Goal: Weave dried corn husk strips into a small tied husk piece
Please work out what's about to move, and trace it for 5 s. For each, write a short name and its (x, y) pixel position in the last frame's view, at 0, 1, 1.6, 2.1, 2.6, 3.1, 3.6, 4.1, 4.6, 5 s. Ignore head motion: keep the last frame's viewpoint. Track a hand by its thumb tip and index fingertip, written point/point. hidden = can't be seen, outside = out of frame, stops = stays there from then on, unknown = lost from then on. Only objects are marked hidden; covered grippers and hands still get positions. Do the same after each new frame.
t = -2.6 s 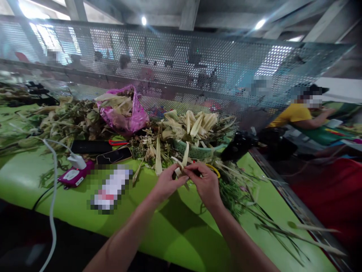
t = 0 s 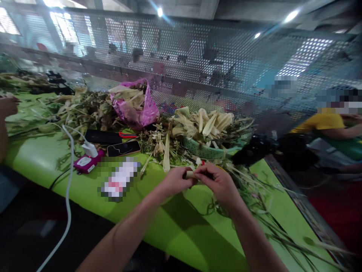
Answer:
woven corn husk strips: (190, 175) (193, 172) (184, 164) (178, 160) (175, 159) (187, 164) (192, 167) (195, 172) (203, 184) (194, 171)
left hand: (194, 182)/(193, 182) (198, 181)/(197, 178) (192, 167)/(189, 167) (184, 159)/(181, 159) (180, 156)/(177, 158) (185, 158)/(183, 166) (192, 164)/(188, 173) (200, 181)/(198, 182) (210, 196)/(213, 202) (191, 165)/(197, 177)
right hand: (196, 173)/(195, 175) (198, 174)/(195, 169) (196, 173)/(191, 165) (180, 175)/(178, 173) (181, 180)/(182, 182) (192, 169)/(194, 175) (200, 165)/(198, 165) (203, 165)/(209, 154) (200, 166)/(198, 165) (206, 163)/(204, 165)

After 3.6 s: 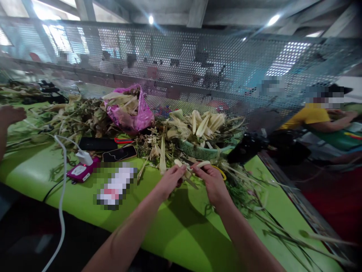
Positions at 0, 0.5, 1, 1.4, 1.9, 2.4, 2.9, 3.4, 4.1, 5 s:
woven corn husk strips: (187, 169) (190, 174) (198, 185) (189, 173) (181, 164) (182, 163) (179, 163) (180, 165) (184, 168) (191, 177)
left hand: (186, 166)/(184, 175) (195, 182)/(194, 184) (206, 197)/(209, 203) (186, 167)/(192, 179) (181, 162)/(188, 166) (185, 167)/(186, 160) (182, 164)/(183, 164) (181, 164)/(182, 162) (185, 166)/(185, 170) (199, 185)/(201, 184)
right hand: (195, 166)/(193, 167) (198, 166)/(202, 155) (195, 167)/(193, 167) (200, 164)/(198, 166) (200, 165)/(201, 163) (179, 177)/(181, 175) (178, 180)/(183, 184) (184, 175)/(186, 177) (194, 168)/(194, 165) (196, 169)/(196, 158)

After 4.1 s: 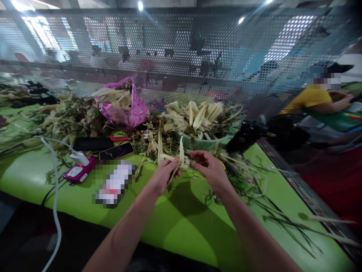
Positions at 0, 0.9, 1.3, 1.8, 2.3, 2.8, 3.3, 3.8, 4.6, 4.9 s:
woven corn husk strips: (181, 162) (189, 170) (194, 175) (190, 163) (184, 162) (181, 160) (180, 156) (176, 156) (186, 160) (187, 160)
left hand: (181, 159)/(183, 163) (197, 177)/(200, 176) (201, 181)/(202, 186) (188, 164)/(196, 171) (184, 161)/(188, 160) (180, 159)/(182, 159) (185, 161)/(184, 154) (178, 158)/(178, 153) (185, 161)/(183, 162) (184, 161)/(181, 160)
right hand: (191, 161)/(191, 157) (193, 161)/(193, 150) (192, 163)/(193, 164) (198, 156)/(198, 150) (189, 164)/(191, 167) (192, 160)/(194, 159) (183, 167)/(186, 171) (182, 170)/(182, 174) (190, 160)/(189, 160) (191, 158)/(190, 158)

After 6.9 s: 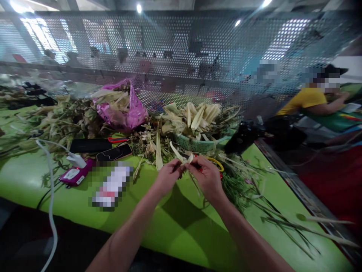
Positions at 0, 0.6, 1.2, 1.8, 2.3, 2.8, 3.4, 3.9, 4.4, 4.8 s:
woven corn husk strips: (186, 162) (182, 164) (183, 163) (184, 164) (185, 166) (185, 167) (185, 167) (176, 160) (173, 159) (171, 161)
left hand: (187, 166)/(182, 171) (183, 164)/(183, 164) (182, 165)/(182, 165) (186, 167)/(184, 165) (187, 167)/(186, 166) (188, 172)/(193, 167) (190, 177)/(192, 179) (177, 161)/(178, 161) (175, 159)/(175, 158) (175, 161)/(173, 160)
right hand: (188, 163)/(188, 167) (184, 166)/(185, 168) (188, 165)/(188, 167) (186, 168)/(188, 168) (188, 164)/(186, 162) (188, 164)/(187, 163) (185, 166)/(187, 167) (190, 162)/(190, 159) (174, 174)/(177, 179) (171, 179)/(173, 186)

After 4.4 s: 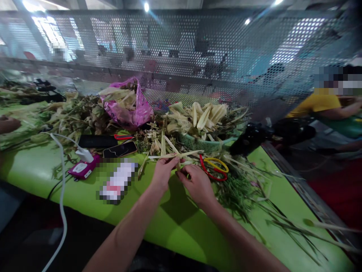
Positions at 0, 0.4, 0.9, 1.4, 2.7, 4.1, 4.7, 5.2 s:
woven corn husk strips: (178, 157) (176, 159) (178, 157) (174, 159) (188, 164) (176, 159) (185, 164) (180, 160)
left hand: (180, 158)/(180, 157) (181, 159)/(179, 159) (179, 157)/(179, 157) (175, 156)/(173, 157) (189, 169)/(190, 167) (180, 159)/(179, 158) (188, 164)/(189, 164) (180, 161)/(181, 160)
right hand: (179, 172)/(182, 178) (176, 177)/(178, 184) (187, 164)/(186, 162) (179, 169)/(179, 173) (194, 162)/(194, 156) (178, 180)/(171, 181) (193, 163)/(194, 163) (187, 168)/(190, 160)

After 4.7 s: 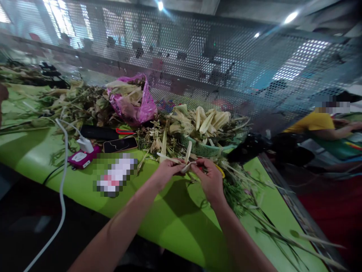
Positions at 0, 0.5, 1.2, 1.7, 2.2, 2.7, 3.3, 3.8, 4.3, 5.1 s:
left hand: (188, 165)/(189, 165) (180, 162)/(181, 161) (182, 164)/(182, 164) (184, 167)/(184, 165) (187, 172)/(189, 168) (185, 164)/(185, 163) (189, 169)/(193, 170) (188, 165)/(191, 168) (187, 171)/(186, 165) (189, 170)/(186, 167)
right hand: (193, 165)/(194, 165) (186, 169)/(190, 161) (191, 170)/(184, 168) (188, 171)/(186, 167) (187, 166)/(192, 163) (189, 165)/(189, 164) (188, 166)/(196, 164) (196, 164)/(193, 163) (191, 167)/(190, 165) (193, 168)/(192, 169)

